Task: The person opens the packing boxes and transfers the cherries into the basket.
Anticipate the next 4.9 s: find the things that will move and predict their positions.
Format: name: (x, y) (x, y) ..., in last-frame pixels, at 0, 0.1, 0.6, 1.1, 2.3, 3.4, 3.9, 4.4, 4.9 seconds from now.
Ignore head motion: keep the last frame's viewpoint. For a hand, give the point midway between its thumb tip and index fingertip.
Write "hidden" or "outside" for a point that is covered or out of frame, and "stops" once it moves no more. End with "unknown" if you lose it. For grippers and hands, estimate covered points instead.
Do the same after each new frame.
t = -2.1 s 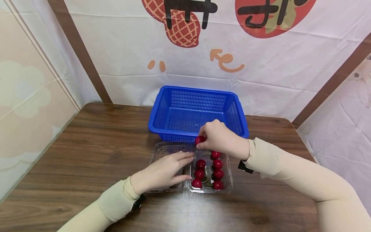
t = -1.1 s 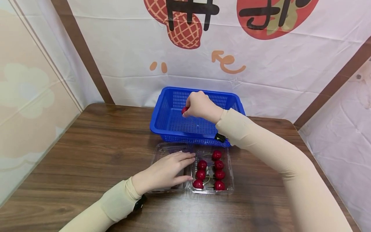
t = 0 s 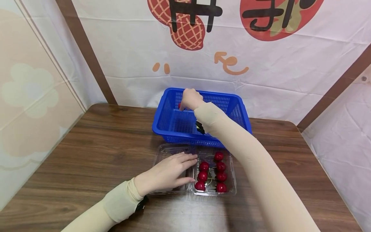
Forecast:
red cherry: (180, 106) (179, 106) (177, 111) (174, 119) (172, 122) stops
right hand: (173, 107) (173, 108) (171, 112) (167, 120) (164, 121) (163, 114) (164, 121) (174, 136) (182, 154)

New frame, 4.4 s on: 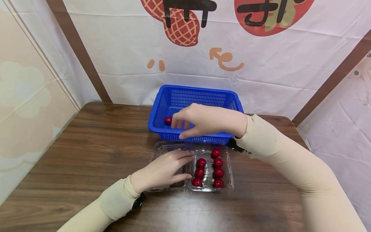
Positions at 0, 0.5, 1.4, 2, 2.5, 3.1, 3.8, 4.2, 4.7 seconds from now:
red cherry: (201, 163) (201, 163) (201, 163) (201, 163) (201, 163) (200, 163) (200, 160) (204, 158) (206, 155)
right hand: (169, 134) (178, 152) (191, 160) (193, 161) (193, 164) (192, 165) (191, 161) (195, 161) (198, 157)

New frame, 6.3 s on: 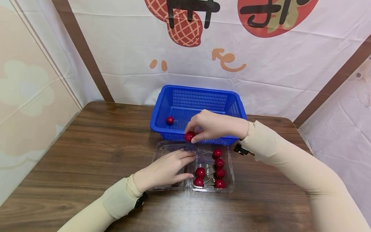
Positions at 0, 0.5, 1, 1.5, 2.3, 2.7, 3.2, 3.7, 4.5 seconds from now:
red cherry: (190, 137) (181, 125) (181, 115) (177, 109) (179, 109) (179, 111) (180, 116) (180, 119) (177, 121)
right hand: (180, 139) (173, 127) (174, 116) (169, 111) (172, 110) (172, 112) (173, 117) (173, 119) (171, 120)

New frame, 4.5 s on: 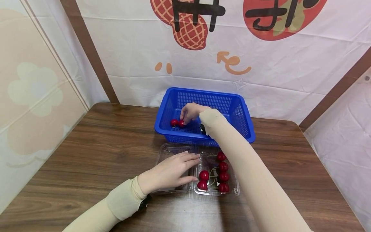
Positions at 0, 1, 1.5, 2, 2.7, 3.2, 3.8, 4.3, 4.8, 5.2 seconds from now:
right hand: (175, 122) (175, 109) (177, 107) (180, 117) (189, 139) (192, 153) (196, 163) (197, 169) (197, 174) (197, 176)

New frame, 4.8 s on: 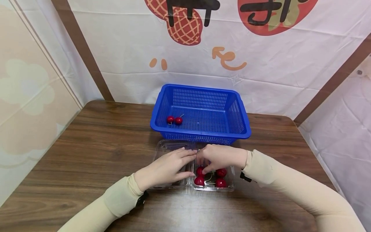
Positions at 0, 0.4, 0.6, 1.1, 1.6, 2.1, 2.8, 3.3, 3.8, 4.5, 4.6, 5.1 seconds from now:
red cherry: (201, 172) (201, 171) (201, 171) (201, 170) (202, 170) (204, 164) (204, 159) (202, 153) (200, 145) (194, 131) (194, 129) (188, 119)
right hand: (193, 171) (193, 173) (192, 173) (192, 173) (193, 173) (194, 165) (195, 161) (193, 155) (191, 147) (185, 134) (184, 132) (179, 122)

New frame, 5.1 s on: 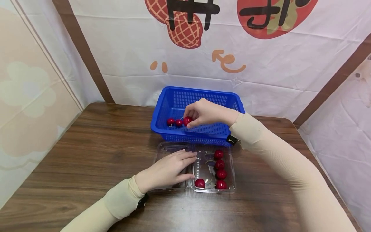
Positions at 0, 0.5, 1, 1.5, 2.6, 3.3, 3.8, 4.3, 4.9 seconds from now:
red cherry: (188, 121) (184, 114) (184, 109) (184, 108) (183, 112) (185, 115) (185, 118) (185, 121) (185, 122)
right hand: (179, 124) (175, 117) (175, 112) (176, 111) (175, 113) (177, 116) (177, 119) stops

